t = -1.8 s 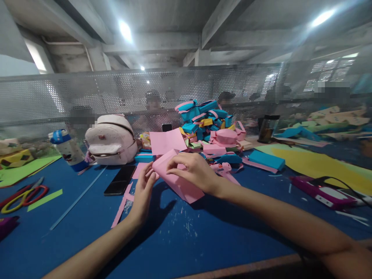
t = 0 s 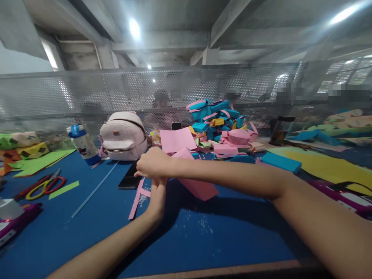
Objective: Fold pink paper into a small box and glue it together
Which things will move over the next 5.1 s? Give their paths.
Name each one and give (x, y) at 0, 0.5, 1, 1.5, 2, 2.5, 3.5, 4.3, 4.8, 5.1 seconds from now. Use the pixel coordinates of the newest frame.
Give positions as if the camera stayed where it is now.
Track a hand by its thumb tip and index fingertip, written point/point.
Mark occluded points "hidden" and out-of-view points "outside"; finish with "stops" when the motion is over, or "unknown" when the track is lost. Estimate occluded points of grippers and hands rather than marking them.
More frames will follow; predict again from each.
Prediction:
folded pink paper box: (193, 181) (191, 178) (195, 178) (196, 164) (189, 156) (186, 160) (199, 188) (203, 195) (203, 194) (200, 183)
left hand: (164, 171)/(163, 163) (166, 168)/(165, 160) (174, 167)/(168, 157) (185, 165)/(172, 145) (191, 175)/(182, 155) (182, 174)/(179, 168) (191, 184)/(179, 158) (192, 199)/(185, 168) (190, 212)/(205, 205) (194, 195)/(204, 199)

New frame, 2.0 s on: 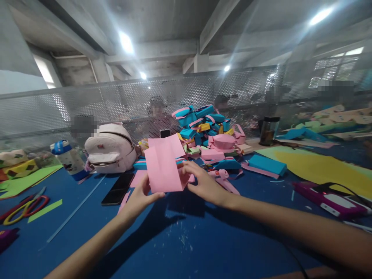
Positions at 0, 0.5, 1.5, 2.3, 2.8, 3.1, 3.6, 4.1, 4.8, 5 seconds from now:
folded pink paper box: (166, 170) (164, 174) (176, 203) (181, 210) (182, 209) (181, 197) (181, 194) (175, 191) stops
left hand: (166, 190)/(161, 169) (159, 189)/(158, 182) (170, 199)/(158, 172) (171, 215)/(164, 182) (168, 230)/(184, 221) (173, 210)/(184, 214) (170, 209)/(172, 220) (164, 200)/(158, 174) (170, 204)/(174, 194) (170, 204)/(172, 196)
right hand: (190, 183)/(183, 181) (188, 181)/(181, 167) (182, 184)/(181, 165) (191, 214)/(185, 174) (199, 222)/(185, 220) (193, 203)/(188, 205) (197, 204)/(196, 210) (190, 192)/(187, 178) (186, 199)/(181, 189) (187, 199)/(183, 192)

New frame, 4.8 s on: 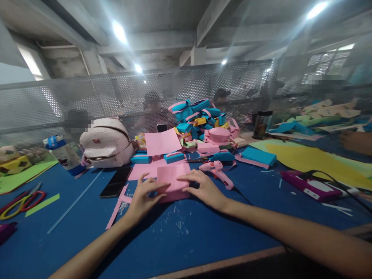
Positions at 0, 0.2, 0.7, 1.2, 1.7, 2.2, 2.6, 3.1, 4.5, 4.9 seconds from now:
folded pink paper box: (173, 183) (173, 184) (172, 184) (171, 182) (171, 187) (168, 189) (169, 186) (166, 189) (166, 193) (169, 196)
left hand: (167, 194)/(170, 185) (167, 194)/(169, 187) (166, 194)/(165, 192) (170, 191)/(169, 198) (167, 196)/(166, 204) (169, 201)/(166, 206) (173, 203)/(173, 210) (173, 205)/(167, 209) (157, 214)/(162, 215) (160, 215)/(166, 217)
right hand: (182, 189)/(178, 180) (183, 189)/(179, 182) (181, 192)/(180, 190) (176, 191)/(177, 191) (180, 195)/(182, 194) (179, 201)/(179, 199) (182, 202)/(182, 206) (178, 206)/(176, 204) (186, 206)/(182, 200) (192, 202)/(188, 209)

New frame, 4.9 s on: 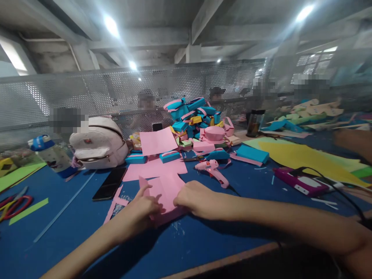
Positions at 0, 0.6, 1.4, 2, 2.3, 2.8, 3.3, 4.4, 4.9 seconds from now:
folded pink paper box: (164, 197) (168, 180) (169, 178) (170, 180) (171, 180) (177, 173) (171, 177) (164, 187) (166, 177)
left hand: (156, 217)/(162, 219) (159, 184)/(147, 157) (162, 191)/(165, 178) (169, 202)/(165, 175) (168, 203)/(168, 177) (170, 204)/(180, 183) unknown
right hand: (188, 203)/(184, 210) (173, 194)/(174, 201) (171, 202)/(171, 206) (169, 205)/(162, 203) (171, 200)/(166, 205) (171, 196)/(167, 207) (175, 194)/(173, 201) (176, 192)/(180, 195) (175, 183)/(174, 190)

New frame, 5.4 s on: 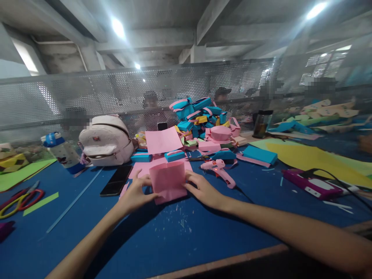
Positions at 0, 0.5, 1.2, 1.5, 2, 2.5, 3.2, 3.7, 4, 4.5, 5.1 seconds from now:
folded pink paper box: (169, 181) (167, 186) (178, 207) (180, 207) (178, 182) (169, 171) (167, 187) (169, 188) (170, 189) (175, 189) (174, 188)
left hand: (161, 196)/(160, 192) (158, 195)/(163, 195) (166, 196)/(176, 198) (164, 194)/(175, 195) (161, 188)/(161, 170) (152, 183)/(151, 167) (162, 191)/(168, 182) (160, 189)/(164, 171) (161, 189)/(165, 183) stops
right hand: (182, 182)/(181, 187) (181, 188)/(180, 188) (180, 193)/(177, 195) (181, 192)/(177, 195) (182, 185)/(179, 190) (185, 177)/(187, 155) (171, 188)/(167, 190) (172, 185)/(170, 188) (172, 183)/(172, 184) (170, 184)/(172, 186) (170, 187)/(172, 185)

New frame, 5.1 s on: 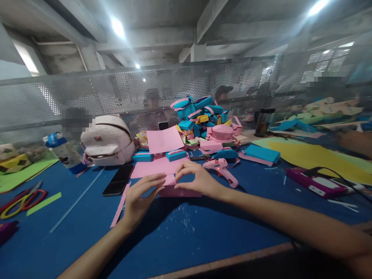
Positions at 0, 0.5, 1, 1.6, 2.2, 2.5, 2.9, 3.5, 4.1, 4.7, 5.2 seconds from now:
folded pink paper box: (177, 187) (176, 187) (176, 188) (176, 190) (174, 189) (174, 187) (171, 180) (170, 182) (171, 180) (178, 183) (177, 180)
left hand: (162, 188)/(167, 181) (162, 188)/(168, 186) (165, 188)/(170, 186) (166, 189)/(170, 185) (171, 191)/(172, 171) (173, 197)/(175, 179) (165, 186)/(168, 175) (166, 188)/(166, 170) (166, 189)/(166, 168) (165, 190)/(167, 169) (159, 187)/(164, 167)
right hand: (173, 186)/(175, 184) (175, 182)/(178, 181) (175, 182)/(173, 181) (172, 183)/(172, 183) (174, 183)/(174, 186) (175, 182)/(174, 184) (176, 184)/(177, 180) (176, 186)/(169, 186) (177, 185)/(167, 185) (200, 196)/(193, 193) (223, 176)/(222, 174)

